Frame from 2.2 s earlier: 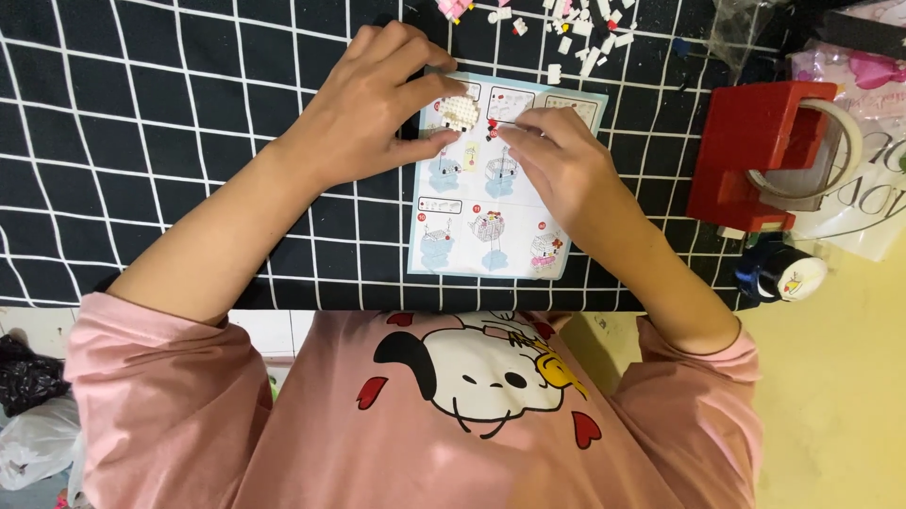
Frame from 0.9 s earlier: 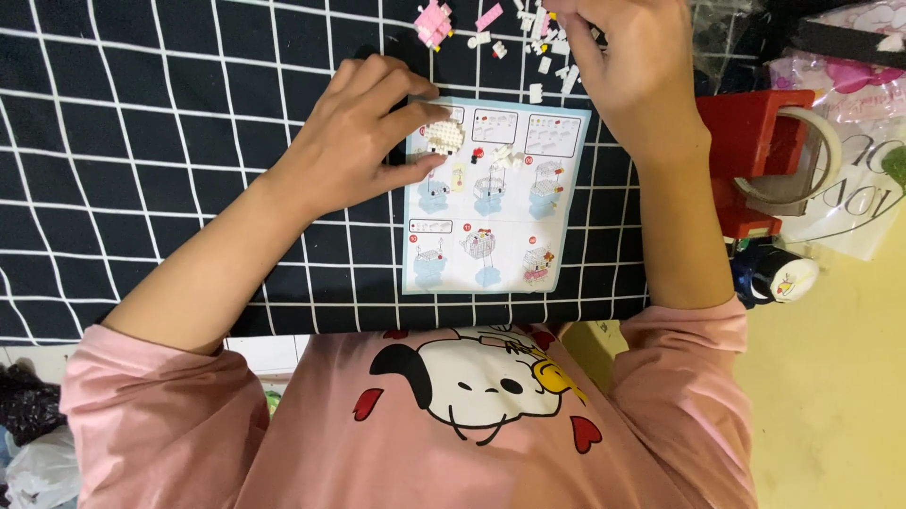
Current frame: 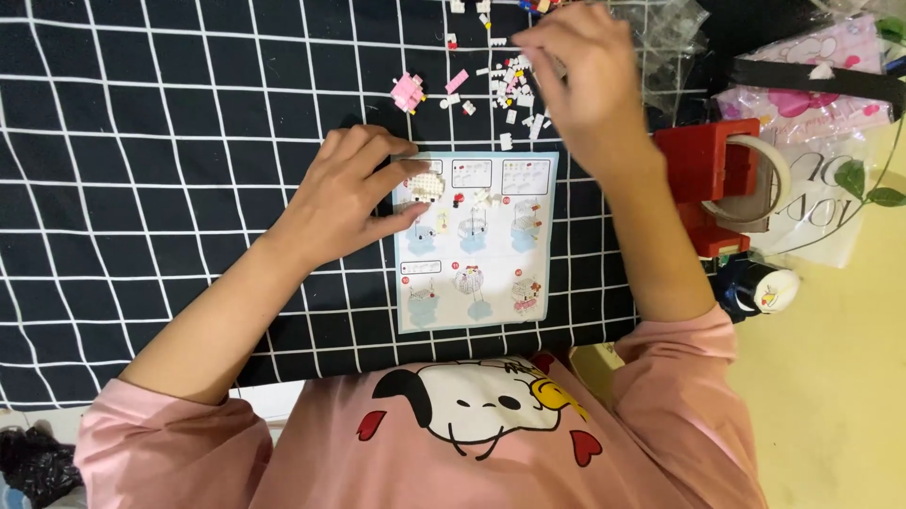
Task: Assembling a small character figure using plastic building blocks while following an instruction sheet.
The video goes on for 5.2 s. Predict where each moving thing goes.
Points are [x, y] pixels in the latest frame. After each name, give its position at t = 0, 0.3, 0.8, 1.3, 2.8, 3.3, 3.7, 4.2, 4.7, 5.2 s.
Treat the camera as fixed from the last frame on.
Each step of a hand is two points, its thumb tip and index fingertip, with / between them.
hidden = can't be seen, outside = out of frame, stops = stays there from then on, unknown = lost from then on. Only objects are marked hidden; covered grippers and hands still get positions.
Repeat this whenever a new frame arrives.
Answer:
right hand: [530, 48]/[516, 41] [588, 87]/[571, 99] [577, 95]/[570, 94] [556, 56]/[563, 69] [481, 169]/[491, 174] [482, 178]/[488, 187] [515, 151]/[507, 149] [528, 83]/[526, 85] [543, 59]/[544, 66] [524, 117]/[534, 120]

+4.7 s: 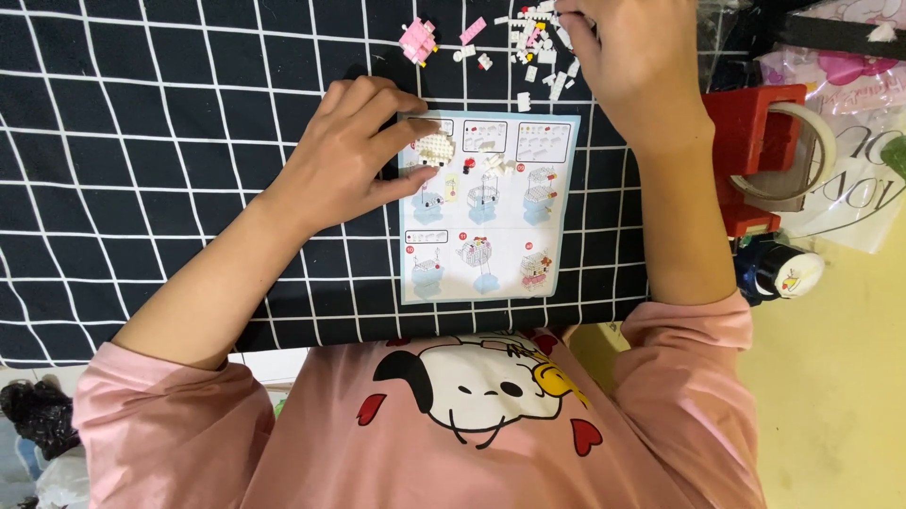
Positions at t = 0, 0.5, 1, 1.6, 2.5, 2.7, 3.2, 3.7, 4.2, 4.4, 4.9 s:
right hand: [569, 10]/[570, 17] [545, 76]/[555, 80] [567, 73]/[567, 70] [560, 134]/[552, 147] [583, 30]/[567, 29] [617, 61]/[593, 39] [617, 34]/[576, 9] [610, 72]/[592, 80] [577, 44]/[581, 83] [549, 50]/[551, 57] [520, 148]/[511, 141]

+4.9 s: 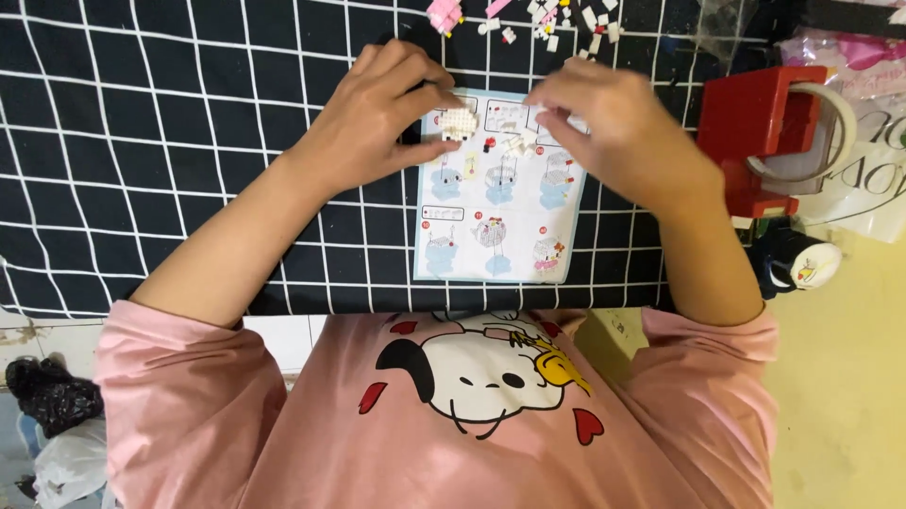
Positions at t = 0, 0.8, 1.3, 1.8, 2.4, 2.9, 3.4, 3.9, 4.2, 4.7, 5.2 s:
white block character head: [457, 123] [461, 129] [451, 114] [454, 123] [462, 131] [467, 154] [471, 169] [476, 202] [475, 200] [471, 185] [485, 183]
small white brick: hidden hidden hidden hidden hidden [516, 157] [507, 193] [503, 201] [520, 196] [516, 190] [526, 203]
left hand: [461, 144]/[455, 105] [458, 138]/[465, 115] [451, 134]/[448, 105] [451, 139]/[451, 117] [458, 153]/[467, 114] [466, 173]/[479, 139] [465, 201]/[475, 153] [469, 223]/[475, 189] [464, 225]/[471, 170] [461, 212]/[467, 153] [477, 203]/[477, 170]
right hand: [541, 116]/[532, 109] [510, 143]/[496, 131] [537, 134]/[527, 123] [521, 150]/[526, 149] [488, 148]/[495, 149] [516, 164]/[520, 162] [511, 195]/[517, 199] [512, 209]/[506, 201] [525, 202]/[522, 200] [523, 195]/[521, 193] [530, 210]/[522, 201]

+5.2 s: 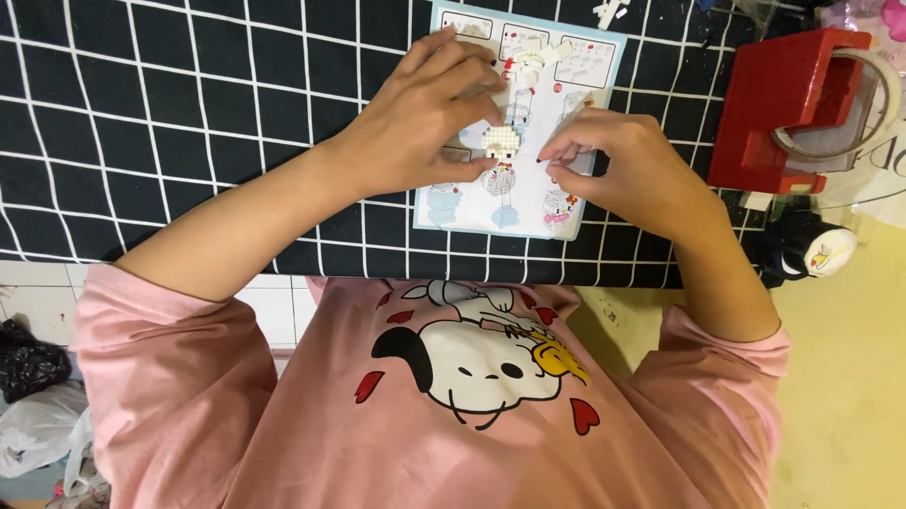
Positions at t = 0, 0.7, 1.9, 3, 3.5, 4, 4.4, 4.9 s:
small white brick: [544, 165] [540, 155] [522, 152] [517, 150] [518, 146] [522, 140] stops
left hand: [491, 164]/[494, 126] [494, 160]/[494, 120] [499, 154]/[496, 113] [506, 147]/[489, 121] [513, 154]/[491, 119] [527, 144]/[495, 117] stops
right hand: [548, 174]/[540, 163] [550, 160]/[555, 165] [531, 152]/[532, 152] [526, 149]/[525, 154] [529, 149]/[523, 148] [528, 149]/[527, 135] stops

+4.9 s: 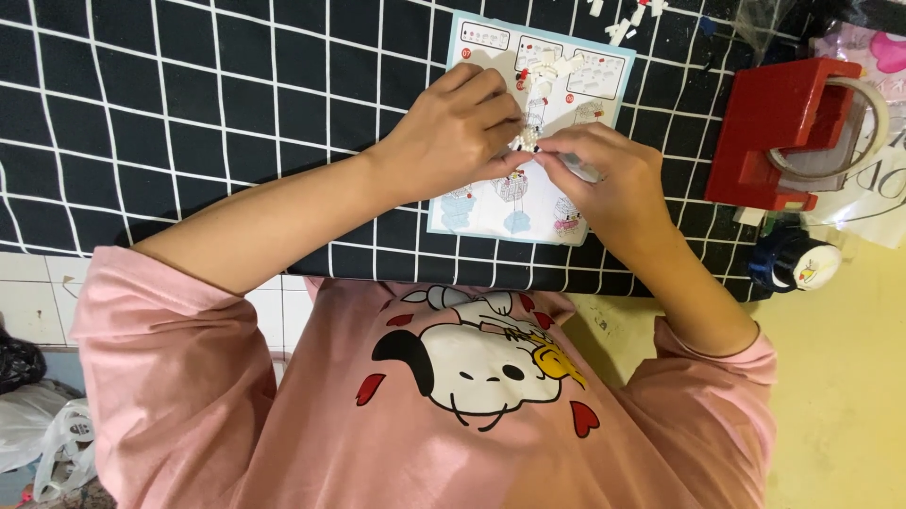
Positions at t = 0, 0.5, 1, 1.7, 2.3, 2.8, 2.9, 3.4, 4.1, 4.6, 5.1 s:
small white brick: hidden hidden hidden hidden hidden hidden hidden hidden [537, 110] [535, 147] [538, 161]
left hand: [538, 152]/[510, 126] [537, 151]/[506, 129] [537, 150]/[507, 129] [535, 152]/[505, 131] [535, 152]/[506, 130] [534, 152]/[506, 130] [535, 152]/[507, 130] [540, 156]/[510, 127] [521, 164]/[510, 128] [507, 160]/[519, 126] [508, 161]/[520, 124]
right hand: [538, 159]/[539, 144] [538, 160]/[541, 141] [544, 157]/[542, 146] [544, 156]/[543, 145] [547, 153]/[543, 146] [542, 156]/[539, 145] [542, 157]/[538, 145] [536, 151]/[545, 138] [553, 125]/[539, 106] [541, 153]/[541, 152] [542, 175]/[540, 155]

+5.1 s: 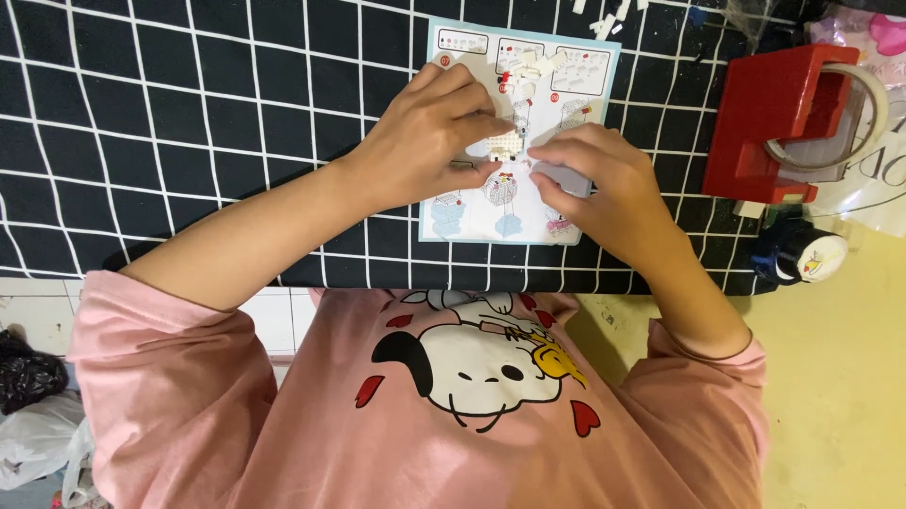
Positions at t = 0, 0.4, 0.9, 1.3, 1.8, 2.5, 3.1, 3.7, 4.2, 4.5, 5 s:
white block character head: [505, 146] [504, 144] [503, 144] [504, 145] [502, 144] [504, 141] [504, 131] [506, 144] [506, 157] [508, 162] [508, 168]
small white brick: [527, 164] [521, 173] [517, 155] [519, 154] [518, 154] [519, 153] [519, 144] [522, 150] [526, 160] [527, 162] [529, 170]
left hand: [498, 164]/[507, 126] [499, 164]/[504, 126] [498, 167]/[505, 130] [497, 167]/[503, 131] [492, 172]/[505, 130] [497, 168]/[508, 129] [511, 150]/[517, 119] [516, 157]/[524, 132] [519, 166]/[527, 152] [519, 167]/[526, 160] [520, 176]/[529, 169]
right hand: [531, 177]/[528, 158] [528, 176]/[528, 167] [524, 158]/[524, 152] [523, 158]/[524, 152] [526, 159]/[524, 155] [522, 160]/[522, 148] [520, 147]/[528, 137] [521, 151]/[531, 142] [522, 164]/[529, 152] [523, 169]/[532, 158] [525, 174]/[534, 163]

